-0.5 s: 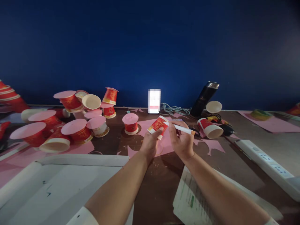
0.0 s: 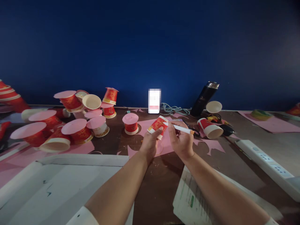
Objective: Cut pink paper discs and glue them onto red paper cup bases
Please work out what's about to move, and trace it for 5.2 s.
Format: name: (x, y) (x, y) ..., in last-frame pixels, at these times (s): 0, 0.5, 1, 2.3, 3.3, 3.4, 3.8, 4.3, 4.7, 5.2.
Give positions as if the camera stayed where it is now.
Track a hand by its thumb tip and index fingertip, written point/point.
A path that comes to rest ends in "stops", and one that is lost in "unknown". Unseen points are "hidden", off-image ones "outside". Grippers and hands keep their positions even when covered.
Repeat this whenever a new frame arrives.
red paper cup: (158, 127) (157, 127) (157, 127) (162, 122) (160, 116) stops
white marker with orange end: (181, 129) (181, 129) (180, 129) (171, 128) (180, 126) (179, 127) (176, 133) (175, 130) stops
left hand: (164, 127)/(161, 124) (162, 127)/(160, 123) (161, 127)/(158, 123) (158, 123)/(162, 121) (158, 126)/(159, 125) (159, 126)/(159, 124) (158, 126)/(158, 124) (162, 125)/(163, 125) stops
right hand: (170, 125)/(168, 124) (170, 125)/(168, 124) (170, 126)/(168, 124) (164, 125)/(164, 122) (175, 124)/(178, 115) (174, 125)/(175, 116) (169, 129)/(166, 121) (167, 129)/(165, 125) stops

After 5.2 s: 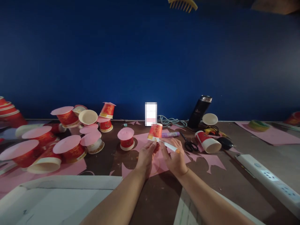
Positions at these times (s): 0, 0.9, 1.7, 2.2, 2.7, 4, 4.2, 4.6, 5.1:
white marker with orange end: (169, 146) (168, 147) (171, 145) (172, 144) stops
right hand: (162, 144)/(158, 140) (160, 145)/(157, 142) (163, 143)/(161, 141) stops

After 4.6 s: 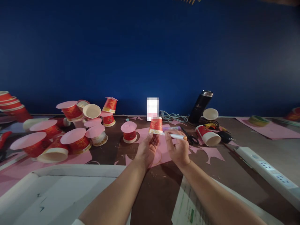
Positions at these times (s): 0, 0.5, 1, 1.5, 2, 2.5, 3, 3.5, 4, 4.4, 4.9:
red paper cup: (156, 126) (157, 127) (157, 127) (157, 126) (156, 125) (162, 126) (161, 127) (155, 126) (156, 126) (157, 126) (158, 128)
white marker with orange end: (176, 136) (176, 135) (176, 135) (178, 136) (179, 133) (177, 135) (175, 138) (173, 142) (172, 142) stops
left hand: (152, 134)/(152, 133) (152, 134)/(152, 133) (152, 135)/(152, 134) (152, 134)/(152, 133) (150, 133)/(152, 132) (156, 135)/(158, 134) (166, 138)/(166, 135) (158, 134)/(157, 134) (160, 135)/(159, 136) (161, 136)/(160, 136) (162, 138)/(162, 141)
right hand: (166, 134)/(165, 134) (167, 133)/(165, 133) (166, 134)/(164, 133) (168, 133)/(166, 133) (173, 128)/(171, 127) (167, 129)/(165, 129) (166, 130)/(166, 130) (167, 136)/(163, 131) (162, 138)/(159, 136) stops

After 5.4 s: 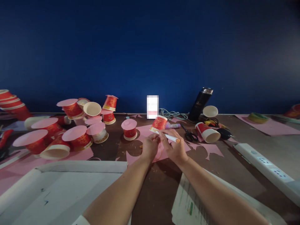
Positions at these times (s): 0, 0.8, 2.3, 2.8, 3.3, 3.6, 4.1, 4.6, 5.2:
red paper cup: (159, 125) (159, 125) (157, 125) (157, 124) (157, 124) (157, 124) (156, 121) (165, 124) (169, 123)
white marker with orange end: (170, 137) (170, 137) (173, 134) (173, 134) (174, 134) (174, 134) (176, 131) (176, 130) (179, 130)
left hand: (160, 137)/(163, 138) (161, 139)/(163, 140) (162, 133)/(162, 135) (161, 132)/(160, 132) (160, 132)/(159, 133) (159, 132)/(159, 132) (160, 131)/(160, 131) (167, 135)/(167, 134) (158, 138)/(159, 135)
right hand: (161, 135)/(158, 133) (162, 134)/(159, 132) (165, 132)/(162, 132) (165, 131)/(163, 132) (165, 131)/(163, 131) (165, 131)/(163, 132) (170, 127)/(168, 123) (168, 125)/(171, 122) (170, 125)/(176, 121)

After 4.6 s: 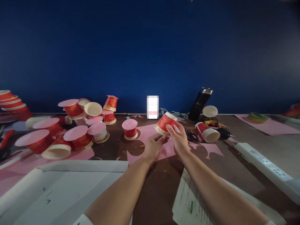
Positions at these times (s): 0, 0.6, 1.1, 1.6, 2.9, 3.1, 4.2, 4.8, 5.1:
red paper cup: (165, 124) (170, 123) (170, 123) (170, 124) (170, 125) (181, 122) (194, 126) stops
white marker with orange end: (177, 129) (179, 130) (178, 129) (178, 131) (177, 130) (185, 127) (176, 130) (169, 132) (167, 132)
orange marker cap: (142, 146) (142, 146) (142, 146) (142, 146) (142, 146) (142, 146) hidden (151, 136) (153, 136)
red cup with pink disc: (130, 129) (130, 129) (131, 128) (131, 128) (112, 122) stops
left hand: (168, 135)/(167, 134) (159, 137)/(159, 135) (138, 135)/(128, 139) (137, 131)/(124, 129) unknown
right hand: (168, 125)/(171, 121) (170, 125)/(176, 121) (169, 126)/(174, 121) (168, 126)/(173, 121) (167, 126)/(173, 121) (175, 124)/(184, 119) (171, 127)/(167, 125) (163, 129)/(162, 138) (160, 131)/(162, 141)

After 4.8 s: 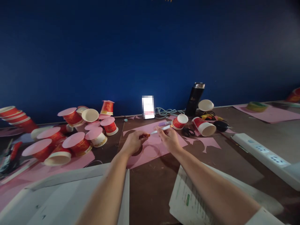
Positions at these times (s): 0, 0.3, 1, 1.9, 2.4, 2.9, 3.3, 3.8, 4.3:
white marker with orange end: (162, 129) (161, 130) (161, 129) (123, 126) (122, 128) stops
orange marker cap: (147, 135) (149, 135) (151, 135) (129, 134) (118, 134) stops
black scissors: (187, 131) (187, 131) (187, 131) (187, 131) (185, 129) (188, 118) (164, 136) (167, 134) (164, 133)
left hand: (148, 137)/(149, 135) (149, 136)/(150, 136) (151, 137)/(152, 137) (131, 132)/(130, 128) (142, 139)/(138, 140) (142, 138)/(140, 139) (141, 133)/(137, 125) (143, 136)/(141, 133) (137, 132)/(137, 134)
right hand: (156, 127)/(157, 136) (154, 130)/(157, 139) (153, 129)/(154, 137) (184, 131)/(187, 128) (186, 126)/(187, 126) (190, 118)/(190, 110) (166, 135)/(162, 134) (169, 133)/(171, 134) (167, 132)/(167, 133)

